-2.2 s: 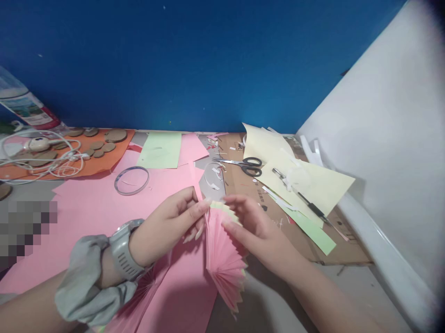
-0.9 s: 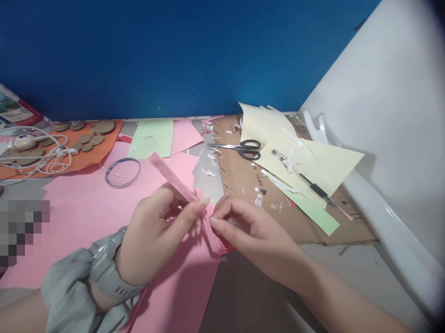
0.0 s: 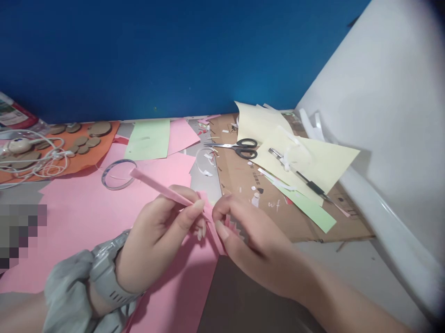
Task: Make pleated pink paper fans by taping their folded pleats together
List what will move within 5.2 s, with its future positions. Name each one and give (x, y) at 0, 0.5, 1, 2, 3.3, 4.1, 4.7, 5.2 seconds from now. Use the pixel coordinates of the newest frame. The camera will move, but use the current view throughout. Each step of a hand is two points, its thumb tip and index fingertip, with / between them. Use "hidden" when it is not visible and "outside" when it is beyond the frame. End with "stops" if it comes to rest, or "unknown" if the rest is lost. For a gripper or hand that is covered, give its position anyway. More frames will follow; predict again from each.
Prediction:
pleated pink paper fan: (217, 231) (212, 204) (206, 196) (196, 188) (221, 176) (225, 176) (227, 176) (221, 175)
narrow pink paper strip: (169, 193) (144, 258) (231, 279) (214, 254) (215, 255) (211, 262) (215, 243) (210, 247)
left hand: (196, 204)/(204, 216) (200, 236)/(218, 237) (205, 266)/(226, 255) (207, 219)/(209, 219) (213, 223)/(211, 236) (214, 225)/(215, 233) (207, 217)/(211, 233) (203, 218)/(205, 231)
right hand: (224, 226)/(221, 234) (221, 225)/(226, 237) (255, 232)/(238, 217) (218, 216)/(203, 211) (214, 209)/(213, 226) (214, 209)/(209, 218) (213, 223)/(207, 226) (219, 220)/(222, 229)

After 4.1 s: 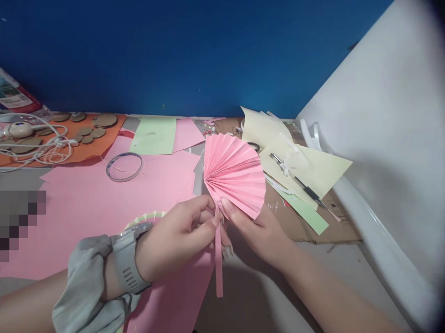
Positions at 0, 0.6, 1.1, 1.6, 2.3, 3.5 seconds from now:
narrow pink paper strip: (218, 253) (221, 237) (216, 240) (213, 242) (211, 209) (211, 208)
left hand: (221, 219)/(223, 227) (215, 211)/(218, 227) (210, 213)/(211, 225) (206, 215)/(205, 226) stops
right hand: (223, 203)/(217, 213) (219, 218)/(212, 221) (225, 216)/(227, 224) (226, 214)/(235, 223) (228, 211)/(235, 220) (230, 209)/(245, 221)

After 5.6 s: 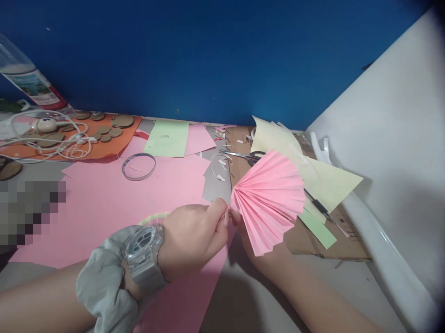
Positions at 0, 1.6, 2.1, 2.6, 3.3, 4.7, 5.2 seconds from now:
pleated pink paper fan: (269, 199) (255, 190) (241, 203) (253, 199) (263, 205) (268, 202) (268, 201)
narrow pink paper strip: (229, 216) (225, 205) hidden hidden (226, 210) (228, 212) (229, 213)

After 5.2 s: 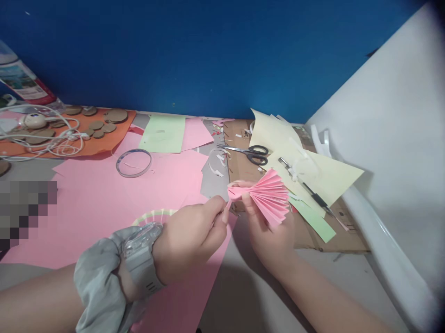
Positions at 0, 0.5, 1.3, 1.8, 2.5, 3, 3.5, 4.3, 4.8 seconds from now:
pleated pink paper fan: (268, 196) (268, 194) (264, 194) (269, 189) (265, 187) (265, 187) (265, 186) (268, 184) (267, 183)
narrow pink paper strip: (227, 209) (226, 210) (225, 207) (224, 207) (220, 205) (219, 204) stops
left hand: (223, 211)/(219, 226) (223, 211)/(220, 225) (223, 208)/(225, 219) (221, 208)/(220, 212) (218, 206)/(213, 216) (215, 208)/(210, 216) stops

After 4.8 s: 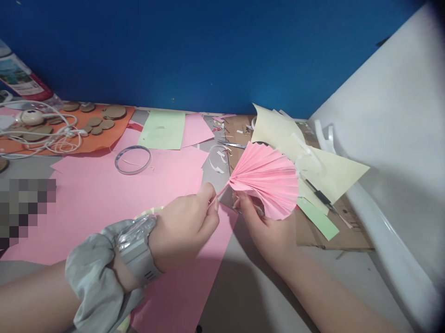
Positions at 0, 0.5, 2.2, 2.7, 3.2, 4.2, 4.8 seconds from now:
pleated pink paper fan: (268, 179) (228, 167) (229, 176) (247, 160) (251, 167) (260, 181) (206, 197)
narrow pink paper strip: (218, 198) (223, 204) (233, 201) (229, 192) (227, 193) (222, 194) hidden
left hand: (213, 202)/(210, 210) (217, 207)/(214, 215) (228, 211)/(243, 198) (215, 210)/(227, 190) (225, 200)/(231, 194) (226, 197)/(229, 184) (199, 186)/(211, 142)

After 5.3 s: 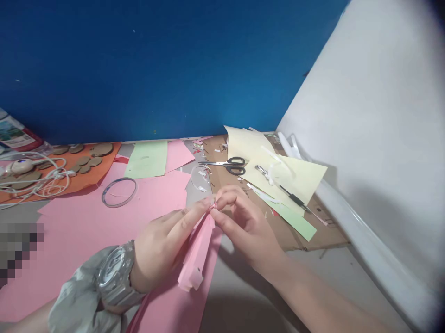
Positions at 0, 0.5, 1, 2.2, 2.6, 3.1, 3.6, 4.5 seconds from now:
pleated pink paper fan: (197, 252) (201, 249) (229, 248) (237, 238) stops
narrow pink paper strip: hidden hidden (195, 197) (197, 198) (165, 201) (190, 218) (214, 231) (175, 220)
pleated pink paper fan with green rim: (138, 310) (138, 310) (138, 310) (138, 310) (138, 310) (138, 310) (138, 310) (143, 289)
left hand: (193, 232)/(208, 199) (190, 227)/(210, 201) (193, 203)/(201, 189) (189, 200)/(195, 215) (168, 191)/(193, 195) (187, 206)/(207, 237) (140, 229)/(162, 223) (143, 313)/(113, 255)
right hand: (214, 210)/(217, 214) (210, 212)/(215, 219) (225, 202)/(227, 207) (239, 184)/(237, 182) (255, 174)/(247, 178) (209, 213)/(208, 213) (208, 193)/(212, 207) (149, 265)/(162, 267)

